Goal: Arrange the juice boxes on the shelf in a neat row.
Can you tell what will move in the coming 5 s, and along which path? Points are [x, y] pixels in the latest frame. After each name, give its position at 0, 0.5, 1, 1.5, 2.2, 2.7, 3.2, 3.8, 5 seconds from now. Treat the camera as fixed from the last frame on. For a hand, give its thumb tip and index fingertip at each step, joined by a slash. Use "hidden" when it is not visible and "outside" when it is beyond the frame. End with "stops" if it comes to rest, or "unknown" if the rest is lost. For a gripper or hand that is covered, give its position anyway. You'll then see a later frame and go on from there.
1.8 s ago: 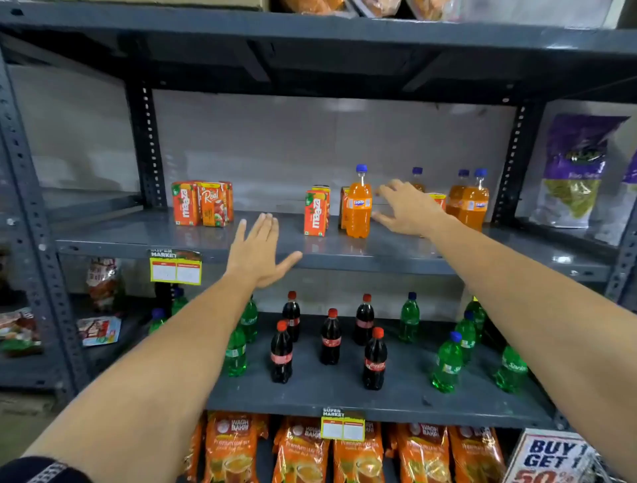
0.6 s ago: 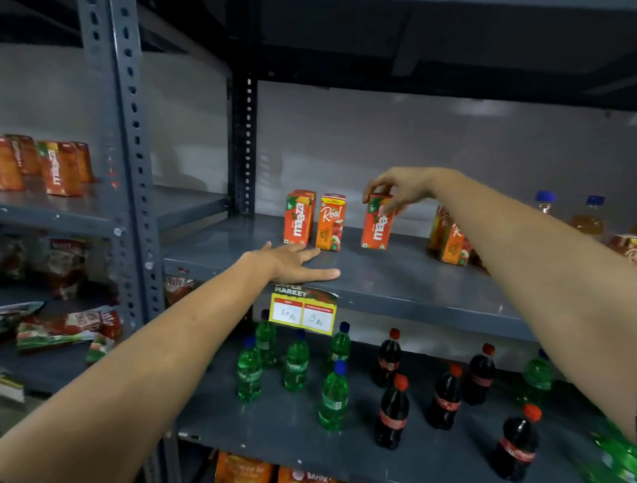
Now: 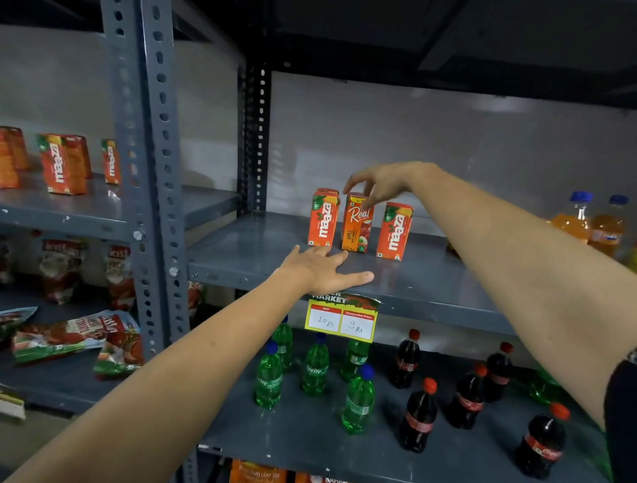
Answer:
orange Real juice box: [357, 223] [376, 230] [501, 245] [508, 250] stops
orange Real juice box: outside outside outside outside outside outside outside outside [554, 254]
orange Fanta bottle: [573, 223] [573, 223] [573, 223] [573, 223] [592, 248] outside [616, 254] stops
left hand: [370, 274]/[345, 251] [375, 280]/[348, 256] [525, 317]/[454, 277] [567, 323]/[481, 278] [622, 339]/[524, 295] outside/[609, 296] outside/[610, 300] outside/[567, 291] [443, 274]/[424, 272]
right hand: [362, 208]/[345, 194] [385, 215]/[368, 201] [511, 224]/[483, 215] [528, 230]/[503, 211] [613, 206]/[596, 202] outside/[636, 204] outside/[636, 228] outside [543, 199]/[540, 190]

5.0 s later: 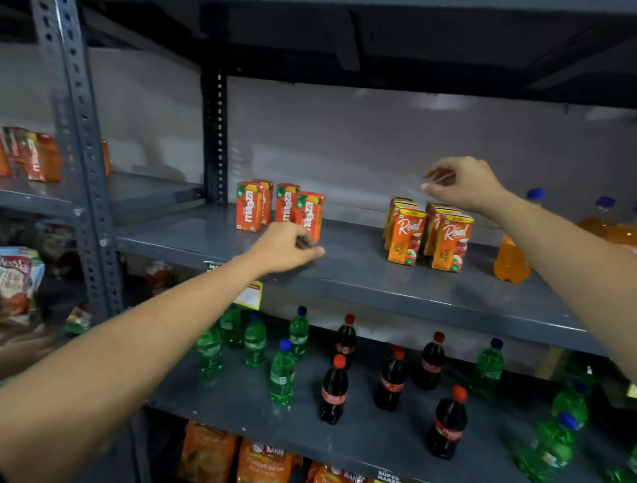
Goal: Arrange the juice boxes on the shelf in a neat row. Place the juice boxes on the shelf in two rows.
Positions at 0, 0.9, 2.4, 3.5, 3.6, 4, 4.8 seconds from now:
red Maaza juice box: [310, 216] [299, 213] [287, 215] [281, 212] stops
left hand: [324, 252]/[314, 252] [250, 194]/[265, 184] [252, 210]/[254, 190] [263, 202]/[249, 195] [288, 204]/[272, 197] [403, 239]/[387, 219] [413, 241]/[402, 213]
right hand: [422, 187]/[426, 179] [296, 195]/[286, 188] [277, 220]/[288, 203] [340, 241]/[346, 236] [367, 241]/[370, 239] [463, 228]/[481, 219] [451, 245]/[459, 229]

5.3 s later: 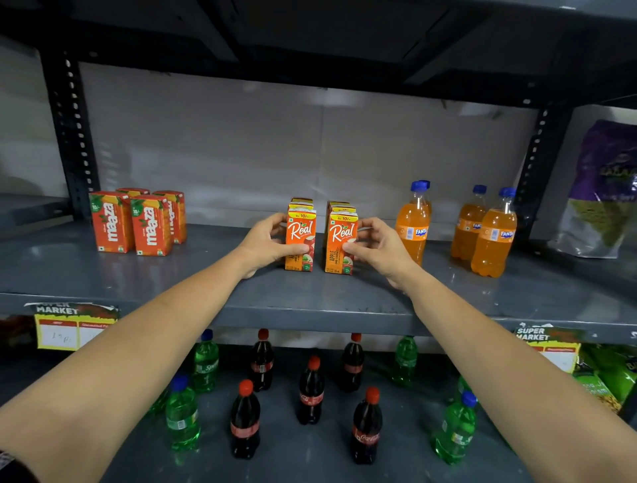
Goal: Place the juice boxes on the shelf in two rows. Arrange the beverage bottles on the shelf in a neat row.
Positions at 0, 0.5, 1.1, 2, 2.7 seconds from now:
orange Fanta bottle: [412, 227] [412, 227] [412, 227] [444, 232] [435, 233]
left hand: [308, 248]/[295, 218] [296, 248]/[275, 236] [424, 255]/[395, 229] [465, 243]/[437, 213] [451, 244]/[435, 217]
right hand: [345, 246]/[353, 227] [367, 252]/[375, 242] [501, 241]/[509, 236] [495, 242]/[493, 227] [496, 242]/[494, 226]

